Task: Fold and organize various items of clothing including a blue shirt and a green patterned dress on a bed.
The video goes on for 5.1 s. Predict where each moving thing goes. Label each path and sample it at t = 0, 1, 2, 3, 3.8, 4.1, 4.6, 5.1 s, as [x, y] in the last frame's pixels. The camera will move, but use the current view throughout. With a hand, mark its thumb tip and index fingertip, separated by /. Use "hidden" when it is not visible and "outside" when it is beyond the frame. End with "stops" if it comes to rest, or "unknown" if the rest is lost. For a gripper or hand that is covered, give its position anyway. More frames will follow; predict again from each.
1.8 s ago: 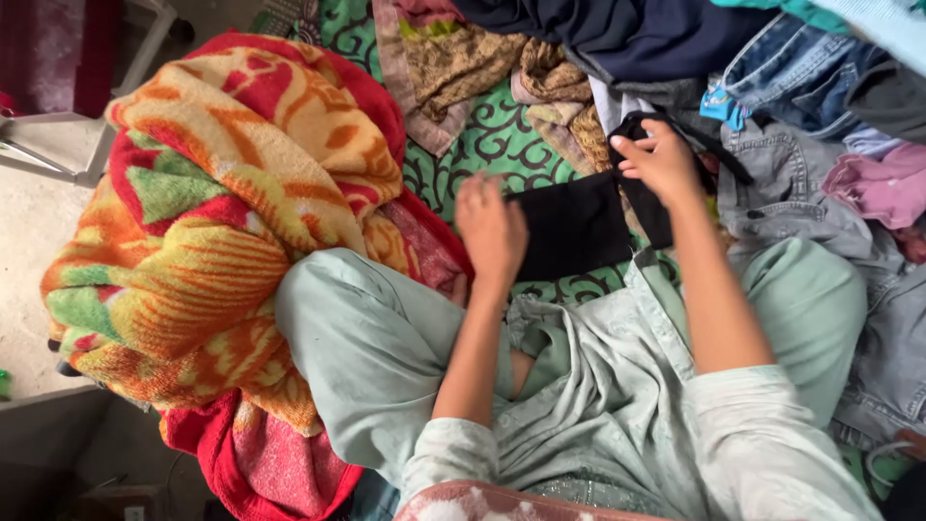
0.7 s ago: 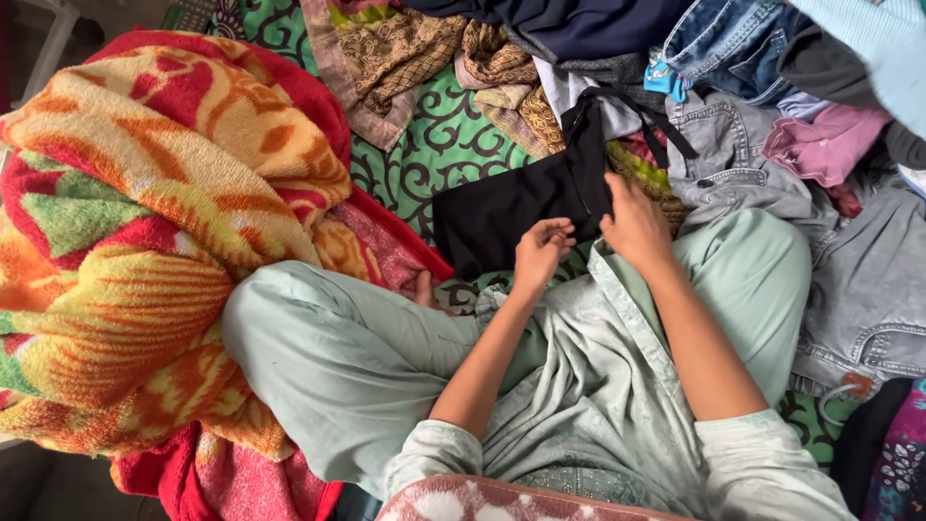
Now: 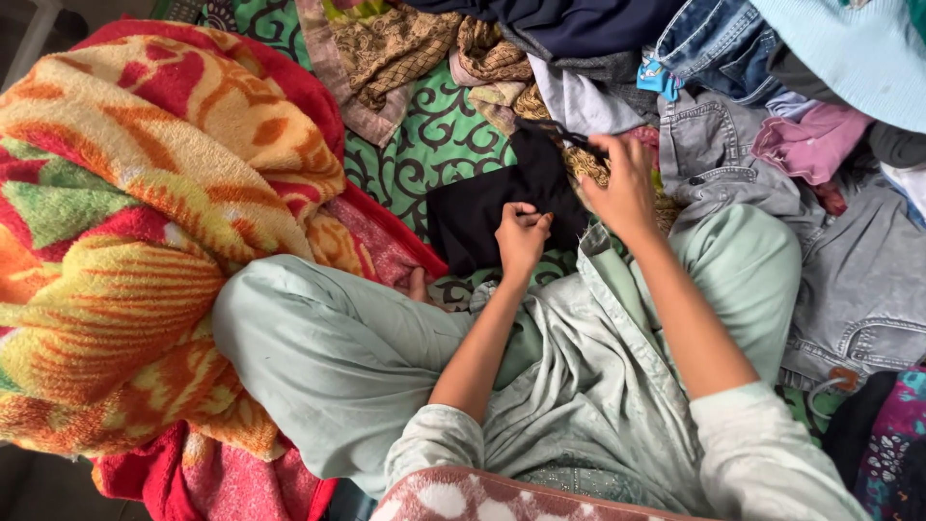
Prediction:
black garment with straps: [506, 207] [506, 205] [503, 213] [504, 211] [517, 203] [554, 184] stops
left hand: [548, 212]/[534, 211] [550, 152]/[514, 135] [538, 203]/[563, 177] [543, 184]/[546, 156] [552, 187]/[534, 166] [482, 216]/[447, 190] [458, 231]/[457, 220] [486, 206]/[480, 223]
right hand: [583, 177]/[593, 143] [565, 206]/[573, 195] [567, 203]/[579, 194] [546, 189]/[575, 176] [557, 179]/[577, 165] [603, 158]/[623, 147] stops

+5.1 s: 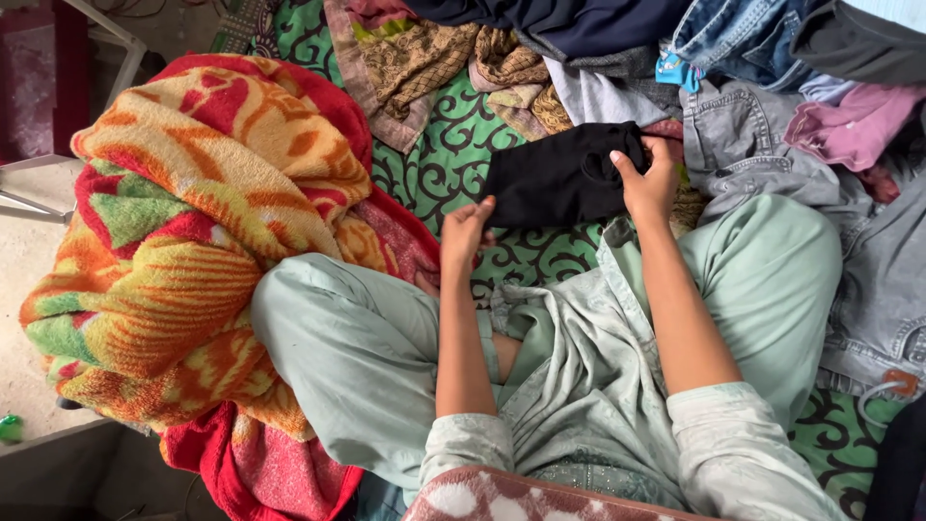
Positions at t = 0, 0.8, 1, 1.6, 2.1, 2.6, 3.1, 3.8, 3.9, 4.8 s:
black garment with straps: [561, 177] [522, 192] [526, 193] [522, 183] [551, 171] [757, 295] outside outside outside outside
left hand: [493, 201]/[490, 218] [481, 194]/[480, 210] [474, 187]/[484, 205] [514, 206]/[483, 195] [587, 229]/[573, 172] [730, 298]/[750, 245] outside outside outside outside
right hand: [614, 151]/[636, 139] [509, 193]/[514, 158] [494, 202]/[494, 167] [546, 190]/[559, 160] [586, 175]/[576, 177] [793, 287]/[768, 263] outside outside outside outside

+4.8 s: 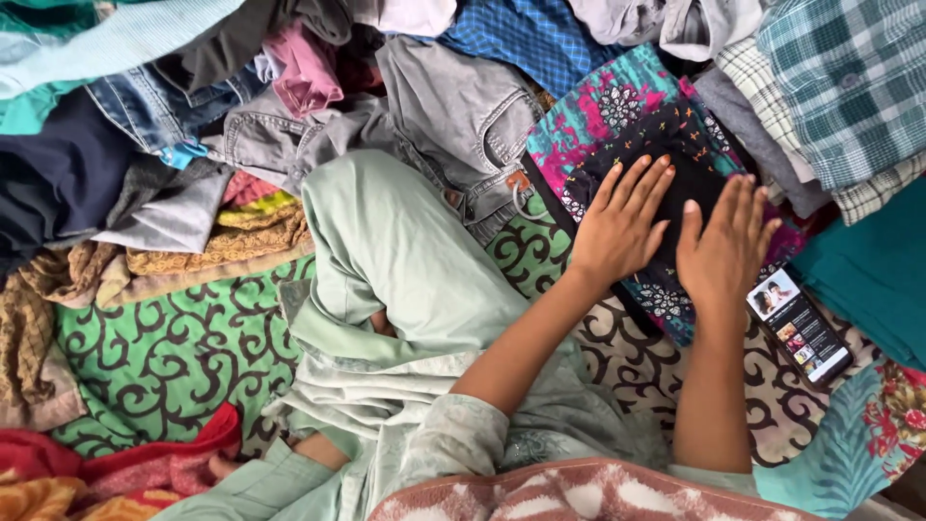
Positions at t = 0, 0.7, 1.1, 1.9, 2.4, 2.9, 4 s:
black garment with straps: [686, 203] [659, 200] stops
light blue shirt: [109, 41] [109, 41] [109, 41] [109, 41] [109, 41] [109, 41] outside
left hand: [663, 221]/[666, 166] [480, 173]/[452, 117] [246, 245]/[181, 224] [180, 366]/[133, 368] [206, 363]/[174, 354] [205, 356]/[171, 349] [41, 246]/outside
right hand: [692, 202]/[740, 174] [487, 184]/[504, 113] [255, 238]/[229, 175] [172, 370]/[132, 343] [187, 363]/[157, 337] [189, 356]/[160, 328] outside

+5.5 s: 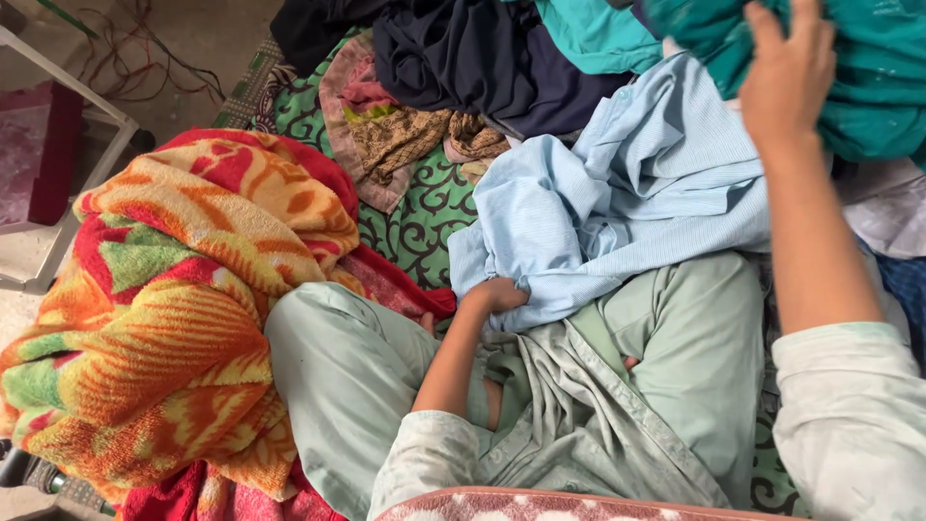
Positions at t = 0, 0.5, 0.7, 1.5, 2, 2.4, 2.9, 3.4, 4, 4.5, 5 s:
light blue shirt: [622, 203] [652, 199] [655, 200] [659, 205] [668, 212] [676, 227] [668, 241] [686, 252] [699, 241] [743, 230] [796, 216]
green patterned dress: [832, 69] [851, 73] [861, 75] [900, 83] stops
left hand: [525, 299]/[508, 305] [546, 291]/[524, 298] [531, 243]/[534, 244] [511, 219]/[517, 214] [574, 235]/[560, 204] [555, 255]/[548, 240] [562, 261]/[558, 251] [566, 253]/[557, 259] [574, 257]/[574, 235] [487, 220]/[482, 207] [555, 245]/[553, 201]

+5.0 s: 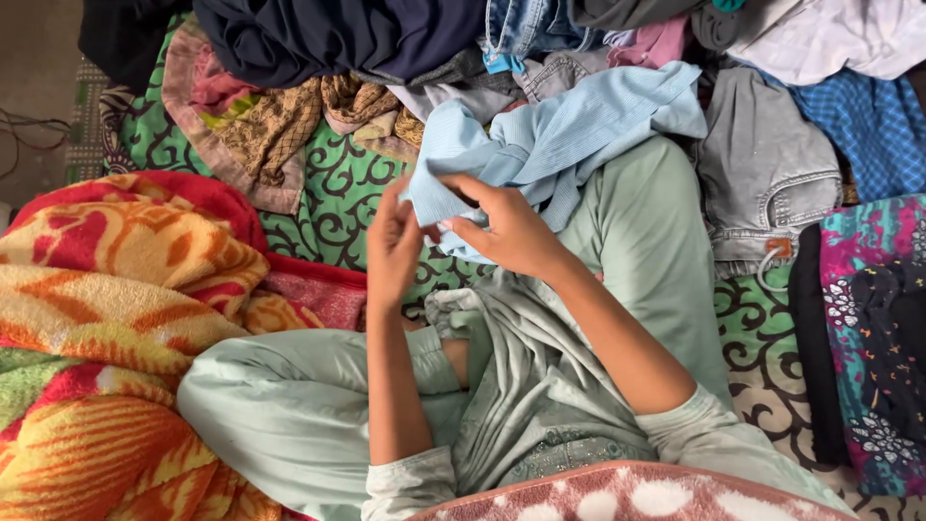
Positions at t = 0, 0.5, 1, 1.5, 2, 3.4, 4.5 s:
light blue shirt: [543, 145] [521, 157] [496, 180] [487, 183] [482, 189] [477, 180] [483, 214]
left hand: [432, 213]/[411, 166] [443, 256]/[431, 209] [371, 232]/[374, 227] [351, 219]/[363, 221] [358, 230]/[355, 213] [345, 215]/[336, 218] [460, 244]/[448, 235]
right hand: [451, 226]/[437, 181] [448, 234]/[440, 224] [481, 201]/[484, 184] [469, 225]/[469, 203] [469, 218]/[470, 213] [483, 207]/[485, 192] [514, 233]/[507, 220]

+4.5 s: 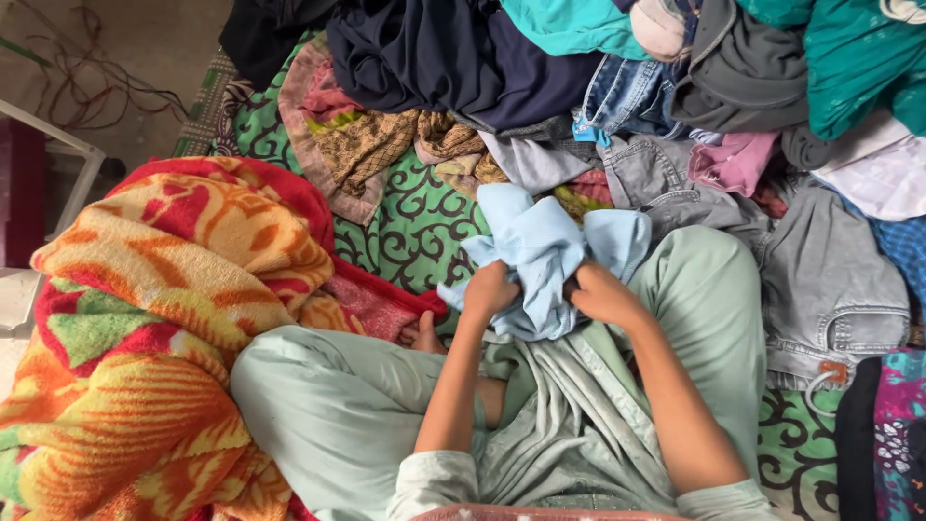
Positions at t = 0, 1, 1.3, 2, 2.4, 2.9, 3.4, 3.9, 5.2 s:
light blue shirt: [547, 260] [465, 190] [463, 200] [470, 209] [486, 226] [487, 219] [494, 228] [492, 233] [522, 222]
left hand: [516, 282]/[506, 271] [452, 264]/[449, 292] [461, 287]/[432, 280] [471, 251]/[466, 247] [486, 254]/[469, 233] [480, 218]/[475, 198] [484, 228]/[478, 221] [501, 254]/[478, 195] [422, 213]/[439, 211]
right hand: [573, 287]/[569, 273] [462, 402]/[460, 393] [513, 275]/[502, 259] [534, 271]/[531, 257] [562, 240]/[574, 237] [533, 218]/[526, 185] [562, 229]/[561, 204] [565, 222]/[561, 204] [686, 164]/[693, 157]

